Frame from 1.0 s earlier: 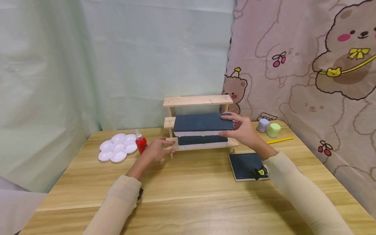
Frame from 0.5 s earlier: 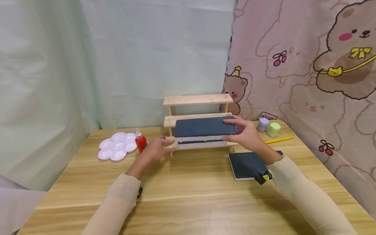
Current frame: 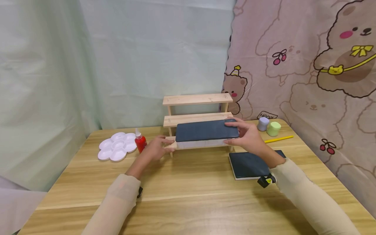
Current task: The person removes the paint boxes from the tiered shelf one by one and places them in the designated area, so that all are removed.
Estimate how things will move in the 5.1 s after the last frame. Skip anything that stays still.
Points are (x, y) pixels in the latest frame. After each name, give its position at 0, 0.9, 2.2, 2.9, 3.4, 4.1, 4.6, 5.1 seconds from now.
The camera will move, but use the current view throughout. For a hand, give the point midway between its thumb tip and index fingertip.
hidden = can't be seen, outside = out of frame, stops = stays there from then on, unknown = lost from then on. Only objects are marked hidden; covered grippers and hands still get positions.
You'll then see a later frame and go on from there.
white paint box with dark blue lid: (207, 132) (209, 137) (209, 145) (209, 148) (210, 151) (210, 154) (209, 157) (209, 158)
right hand: (219, 134) (222, 139) (221, 145) (220, 147) (220, 148) (222, 152) (220, 154) (218, 155)

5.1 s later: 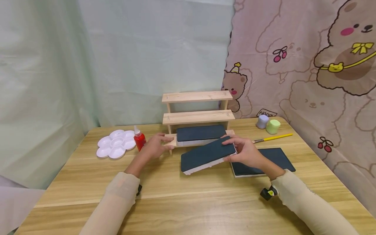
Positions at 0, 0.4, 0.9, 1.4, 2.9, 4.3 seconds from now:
white paint box with dark blue lid: (209, 155) (208, 156) (206, 157) (206, 159) (206, 163) (206, 164)
right hand: (218, 153) (217, 153) (215, 154) (216, 154) (216, 161) (215, 166)

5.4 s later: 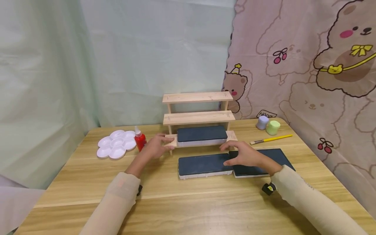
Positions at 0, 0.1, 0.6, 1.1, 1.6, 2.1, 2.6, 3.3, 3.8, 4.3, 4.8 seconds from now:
right hand: (216, 158) (216, 157) (213, 147) (214, 140) (214, 136) (213, 137) stops

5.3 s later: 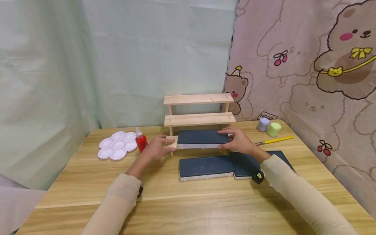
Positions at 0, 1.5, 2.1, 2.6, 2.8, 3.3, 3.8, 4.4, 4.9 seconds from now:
white paint box with dark blue lid: (203, 138) (204, 138) (204, 138) (203, 142) (203, 144) (204, 149) (204, 156) (208, 163) (212, 171)
right hand: (213, 140) (214, 136) (214, 138) (214, 141) (214, 143) (216, 148) (216, 154) (220, 161) (224, 166)

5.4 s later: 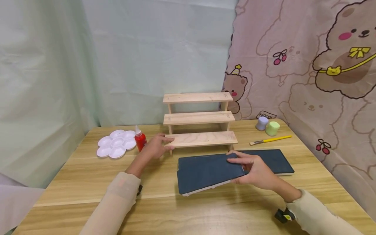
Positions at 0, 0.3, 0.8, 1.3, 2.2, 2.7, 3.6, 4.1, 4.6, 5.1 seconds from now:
white paint box with dark blue lid: (211, 176) (211, 178) (211, 182) (211, 182) (212, 183) (213, 184) (212, 185) (211, 185) stops
right hand: (224, 170) (224, 172) (223, 175) (223, 177) (223, 179) (223, 181) (223, 185) (221, 186) (220, 186) (219, 189)

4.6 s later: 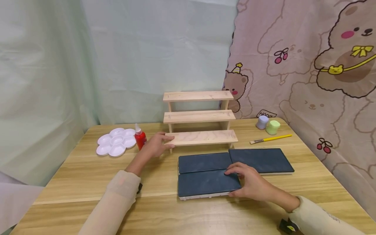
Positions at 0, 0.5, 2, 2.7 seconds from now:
left hand: (167, 141) (167, 141) (168, 142) (176, 138)
right hand: (220, 186) (219, 188) (219, 174) (218, 150)

